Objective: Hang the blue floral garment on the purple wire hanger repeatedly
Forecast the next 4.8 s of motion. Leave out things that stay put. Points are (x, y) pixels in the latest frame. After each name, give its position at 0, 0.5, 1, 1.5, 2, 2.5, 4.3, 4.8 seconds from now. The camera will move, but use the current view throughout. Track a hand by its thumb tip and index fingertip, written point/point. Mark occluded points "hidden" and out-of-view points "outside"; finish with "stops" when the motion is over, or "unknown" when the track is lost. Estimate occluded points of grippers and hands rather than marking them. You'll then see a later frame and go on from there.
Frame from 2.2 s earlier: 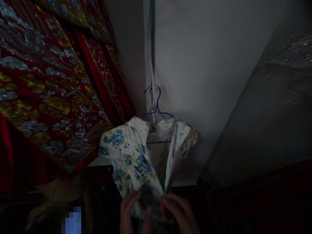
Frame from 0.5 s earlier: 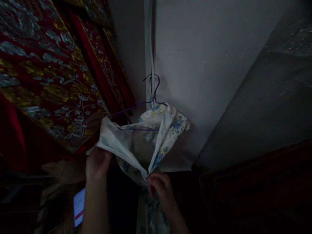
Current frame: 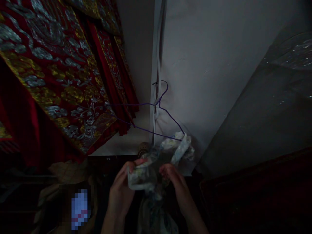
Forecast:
blue floral dress: (154, 179) (164, 198) (161, 190) (151, 168) (159, 174) (158, 172) (163, 161) (165, 161)
left hand: (130, 168)/(134, 173) (155, 162)/(160, 153) (134, 174)/(131, 173) (124, 160)/(125, 164) (121, 138)/(127, 135) (108, 145)/(113, 142) (131, 109)/(129, 115) (133, 116)/(132, 119)
right hand: (167, 169)/(160, 177) (170, 173)/(160, 179) (175, 164)/(171, 165) (167, 132)/(163, 131) (186, 143)/(182, 144) (181, 140)/(178, 142) unknown

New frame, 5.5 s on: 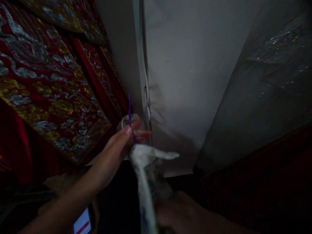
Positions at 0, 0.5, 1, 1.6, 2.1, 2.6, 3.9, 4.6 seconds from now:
blue floral dress: (149, 185) (129, 191) (149, 154) (150, 171) (144, 167) (149, 163) (145, 162) (159, 191)
purple wire hanger: (131, 127) (112, 155) (145, 99) (146, 116) stops
left hand: (133, 127)/(142, 126) (107, 156)/(103, 167) (110, 145)/(108, 140) (139, 163)/(141, 167) (134, 170)/(139, 167) (151, 180)/(154, 178) unknown
right hand: (169, 232)/(151, 217) (171, 142)/(167, 147) (193, 103)/(190, 108) (178, 161)/(178, 162) (148, 173)/(148, 182) (148, 170)/(149, 183) (145, 170)/(149, 183) (161, 163)/(154, 166)

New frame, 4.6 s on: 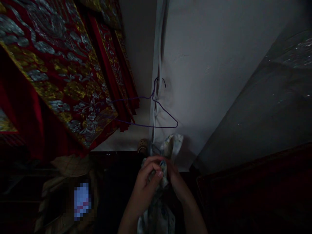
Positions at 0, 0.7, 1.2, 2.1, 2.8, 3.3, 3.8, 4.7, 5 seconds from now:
blue floral dress: (161, 182) (159, 169) (158, 169) (152, 163) (163, 154) (168, 153) (161, 144) (149, 161) (151, 152)
purple wire hanger: (149, 109) (149, 109) (149, 109) (149, 109) (149, 109) (149, 109) (152, 95) (170, 111) (160, 99)
left hand: (163, 171)/(163, 178) (139, 167)/(139, 165) (139, 154)/(137, 166) (125, 133)/(127, 133) (131, 112)/(138, 108) (133, 107)/(134, 111) (131, 108)/(131, 113) (138, 136)/(141, 133) (138, 146)/(135, 140)
right hand: (165, 157)/(157, 158) (159, 136)/(157, 134) (158, 133)/(153, 131) (171, 127)/(172, 132) (189, 116)/(196, 106) unknown

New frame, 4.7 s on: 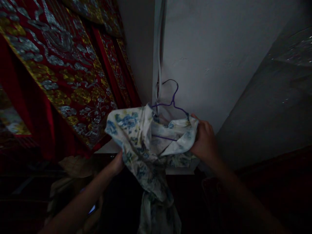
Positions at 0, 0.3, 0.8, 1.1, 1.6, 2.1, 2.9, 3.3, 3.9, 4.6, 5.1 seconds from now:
blue floral dress: (151, 162) (153, 154) (154, 161) (153, 165) (157, 157) (163, 158) (166, 161) (167, 174) (168, 173) (169, 193) (153, 168)
purple wire hanger: (171, 114) (160, 103) (163, 113) stops
left hand: (140, 138)/(143, 135) (140, 148)/(138, 142) (143, 170)/(142, 164) (141, 174)/(127, 168) (163, 176)/(165, 181) (157, 137)/(152, 124) (126, 148)/(127, 149) (143, 157)/(143, 160) (204, 222)/(212, 193) (153, 187)/(153, 187) (134, 155)/(129, 158)
right hand: (184, 136)/(192, 115) (180, 125)/(182, 100) (161, 166)/(158, 177) (162, 170)/(161, 180) (168, 136)/(165, 143) (167, 124)/(163, 133) (160, 182)/(159, 193) (161, 190)/(165, 203) unknown

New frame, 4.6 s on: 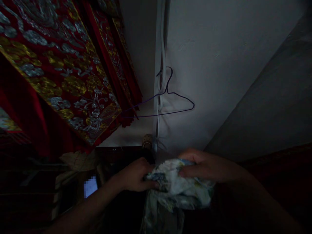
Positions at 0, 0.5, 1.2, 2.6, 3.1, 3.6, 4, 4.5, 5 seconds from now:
blue floral dress: (175, 189) (157, 162) (166, 165) (171, 151) (170, 146) (170, 168) (145, 180) (160, 160) (163, 153)
purple wire hanger: (163, 103) (163, 103) (163, 103) (163, 103) (168, 92) (155, 101) (129, 145) (148, 100) (163, 103)
left hand: (158, 182)/(157, 181) (137, 150)/(131, 153) (130, 135)/(128, 136) (136, 106)/(136, 107) unknown
right hand: (181, 173)/(182, 178) (174, 123)/(170, 126) (196, 131)/(195, 133) unknown

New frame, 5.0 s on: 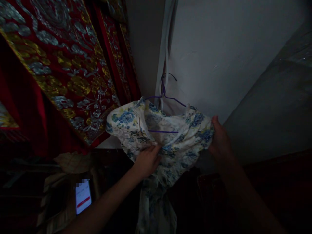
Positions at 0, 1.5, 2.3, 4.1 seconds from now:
blue floral dress: (161, 156) (162, 159) (169, 153) (159, 153)
left hand: (159, 158)/(163, 146) (172, 171)/(167, 177) (169, 116)/(168, 119) (147, 127)/(147, 139)
right hand: (213, 116)/(205, 119) (170, 172)/(171, 176) (174, 170)/(175, 173) (213, 152)/(215, 150)

